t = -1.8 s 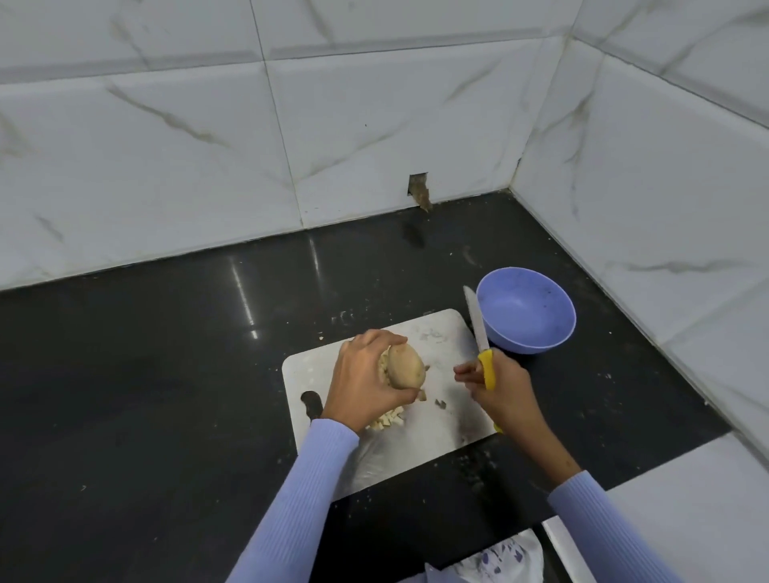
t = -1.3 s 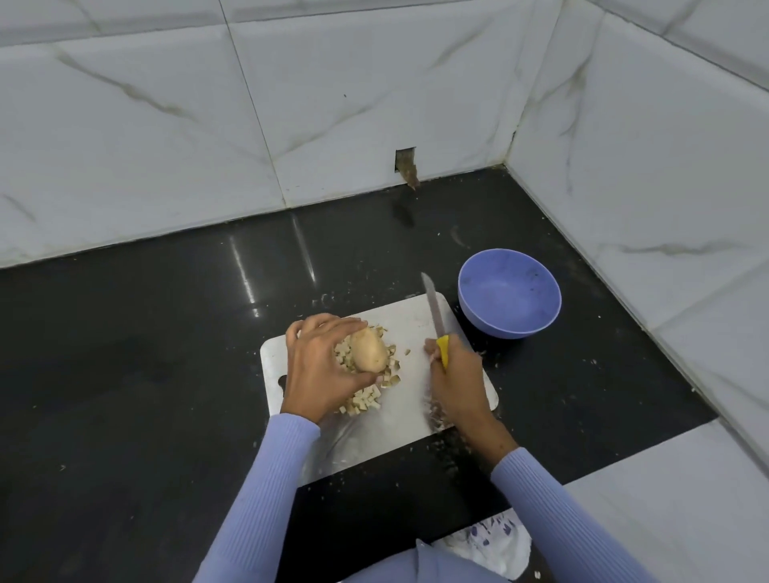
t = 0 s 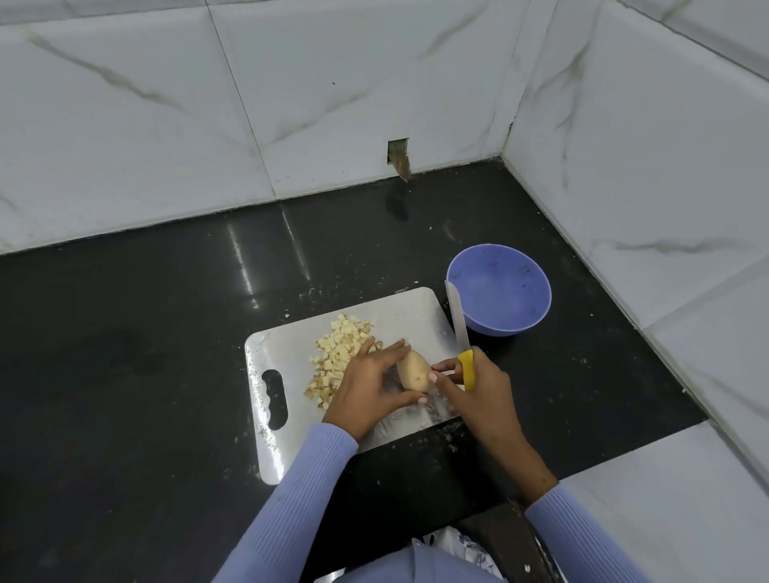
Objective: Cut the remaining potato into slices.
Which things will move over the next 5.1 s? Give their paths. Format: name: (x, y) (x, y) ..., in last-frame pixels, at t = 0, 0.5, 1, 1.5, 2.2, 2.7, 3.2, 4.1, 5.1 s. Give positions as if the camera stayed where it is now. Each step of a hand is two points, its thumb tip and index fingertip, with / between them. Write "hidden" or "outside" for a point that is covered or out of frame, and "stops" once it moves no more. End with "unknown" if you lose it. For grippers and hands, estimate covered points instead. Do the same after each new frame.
knife with yellow handle: (463, 343) (453, 367) (443, 374) (439, 372) (441, 375) (448, 398) (450, 377) (436, 376) (438, 391)
left hand: (428, 395)/(410, 341) (429, 391)/(409, 351) (426, 384)/(411, 348) (425, 379)/(407, 341) (430, 378)/(413, 338) (424, 380)/(408, 337) (426, 384)/(407, 343) (430, 388)/(415, 342) (428, 380)/(411, 339)
right hand: (428, 373)/(448, 372) (454, 380)/(453, 394) (447, 380)/(446, 399) (443, 376)/(448, 399) (444, 387)/(453, 396) (450, 414)/(459, 427) (449, 385)/(463, 414) (445, 399)/(446, 395) (445, 404)/(444, 406)

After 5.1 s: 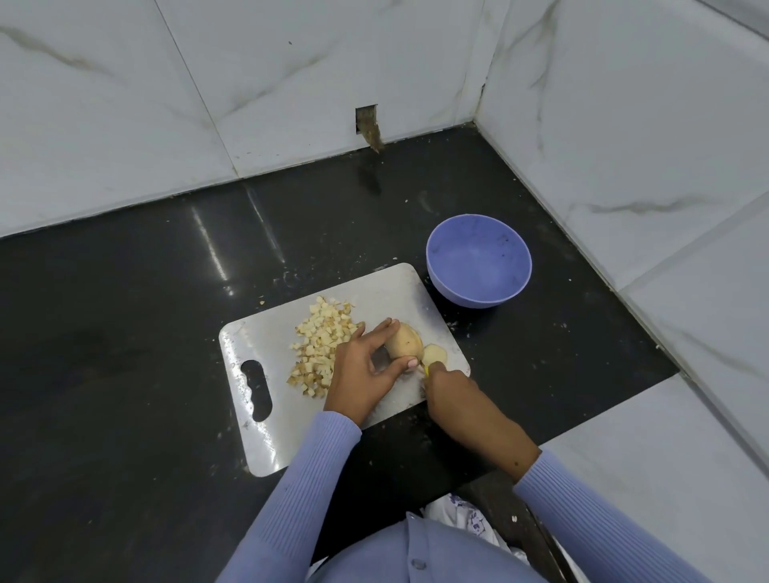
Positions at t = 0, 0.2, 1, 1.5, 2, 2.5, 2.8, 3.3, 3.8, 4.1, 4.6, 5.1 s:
knife with yellow handle: (424, 368) (430, 379) (432, 353) (424, 352) (427, 357) (424, 366) (423, 365) (449, 397) (429, 355) (427, 351) (418, 349) (415, 356)
right hand: (433, 380)/(432, 381) (439, 397)/(444, 402) (431, 361)/(441, 387) (424, 362)/(431, 381) (429, 374)/(437, 383) (424, 378)/(430, 388) (425, 375)/(427, 387) (448, 412)/(462, 426) (431, 363)/(438, 385) (429, 359)/(434, 377) (416, 359)/(424, 373) (420, 373)/(416, 371)

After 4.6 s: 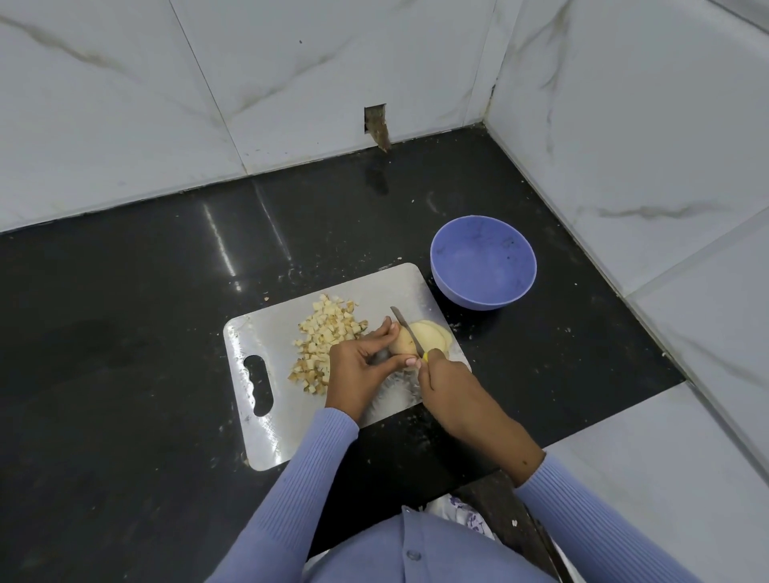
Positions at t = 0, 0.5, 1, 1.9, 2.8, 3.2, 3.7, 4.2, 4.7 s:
knife with yellow handle: (419, 350) (416, 357) (416, 359) (446, 404) (422, 323) (418, 321) (421, 340) (417, 346) (416, 346)
left hand: (414, 364)/(399, 327) (416, 362)/(402, 325) (416, 362)/(401, 323) (417, 362)/(402, 323) (417, 368)/(401, 329) (409, 360)/(392, 323) (415, 358)/(393, 321) (412, 359)/(387, 317) (404, 350)/(388, 319)
right hand: (416, 359)/(425, 374) (420, 374)/(417, 372) (425, 378)/(419, 372) (446, 419)/(460, 432) (411, 343)/(424, 349) (407, 342)/(420, 348) (420, 349)/(424, 367) (416, 355)/(422, 370) (415, 356)/(423, 366)

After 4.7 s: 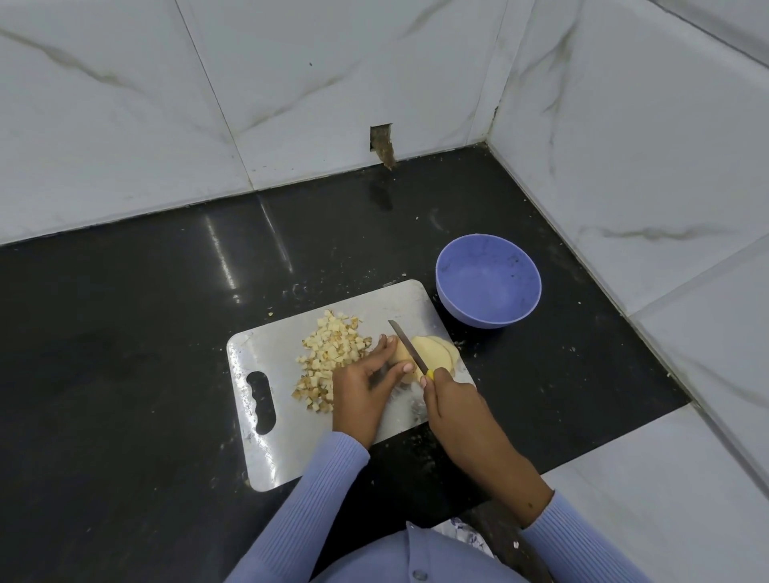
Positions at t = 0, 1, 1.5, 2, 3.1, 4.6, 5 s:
knife with yellow handle: (422, 364) (420, 378) (447, 404) (425, 337) (426, 366) (414, 360) (418, 371)
left hand: (410, 368)/(394, 336) (408, 362)/(394, 342) (406, 363)/(392, 342) (397, 363)/(397, 340) (421, 379)/(394, 339) (410, 386)/(387, 342) (402, 384)/(391, 346)
right hand: (421, 375)/(428, 385) (419, 387)/(425, 399) (446, 415)/(456, 436) (418, 357)/(427, 374) (426, 376)/(429, 388) (411, 367)/(421, 378) (412, 376)/(420, 387)

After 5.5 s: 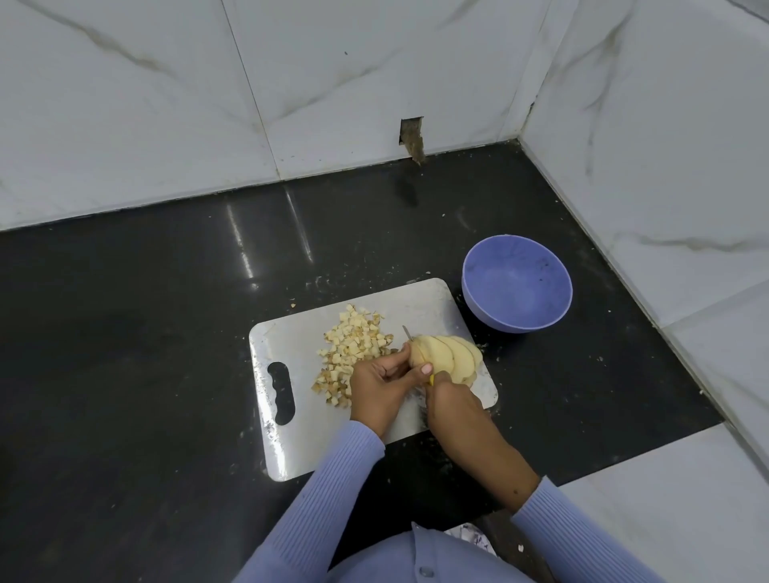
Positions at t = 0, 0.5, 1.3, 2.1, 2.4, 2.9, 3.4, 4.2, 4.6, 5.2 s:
knife with yellow handle: (430, 375) (434, 385) (437, 394) (458, 335) (446, 328) (449, 340) (444, 374) (437, 371) (441, 375) (434, 373)
left hand: (426, 374)/(411, 349) (431, 369)/(412, 350) (431, 366)/(410, 346) (436, 368)/(415, 352) (436, 375)/(414, 342) (440, 386)/(416, 334) (435, 390)/(410, 342) (430, 387)/(406, 348) (434, 387)/(408, 347) (424, 386)/(415, 364)
right hand: (430, 383)/(432, 388) (433, 396)/(432, 403) (435, 405)/(438, 418) (438, 358)/(449, 368) (430, 356)/(439, 362) (445, 352)/(448, 360) (441, 385)/(448, 390) (434, 378)/(441, 388) (438, 382)/(446, 392) (429, 380)/(437, 395)

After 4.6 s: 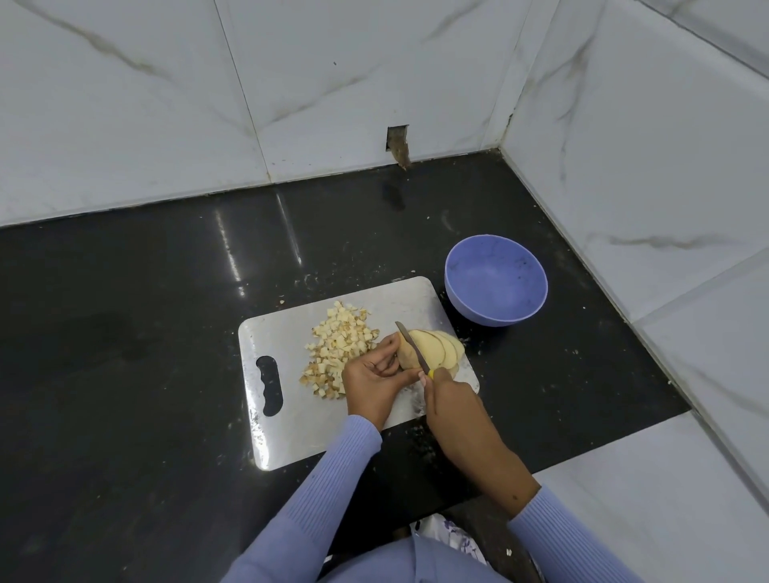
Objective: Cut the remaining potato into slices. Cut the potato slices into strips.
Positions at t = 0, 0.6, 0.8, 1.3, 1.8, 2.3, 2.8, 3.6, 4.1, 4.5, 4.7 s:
knife with yellow handle: (424, 365) (418, 363) (419, 364) (419, 369) (418, 370) (419, 390) (431, 394) (442, 373) (383, 405) (343, 428) (339, 433)
potato: (408, 355) (406, 354) (407, 354) (410, 354) (410, 350) (406, 350) (407, 350) (382, 339) (318, 434) (308, 436) (309, 431)
left hand: (418, 379)/(394, 342) (409, 377)/(400, 356) (406, 371)/(402, 354) (415, 367)/(402, 356) (419, 361)/(405, 353) (416, 355)/(401, 348) (417, 360)/(415, 335) (392, 363)/(377, 319) (327, 460)/(314, 413) (325, 452)/(306, 423) (318, 446)/(306, 425)
right hand: (422, 372)/(429, 383) (413, 370)/(421, 385) (416, 373)/(422, 383) (417, 376)/(421, 385) (415, 384)/(420, 388) (418, 401)/(423, 411) (429, 402)/(439, 418) (443, 384)/(449, 390) (387, 416)/(396, 423) (347, 437)/(360, 436) (340, 441)/(357, 441)

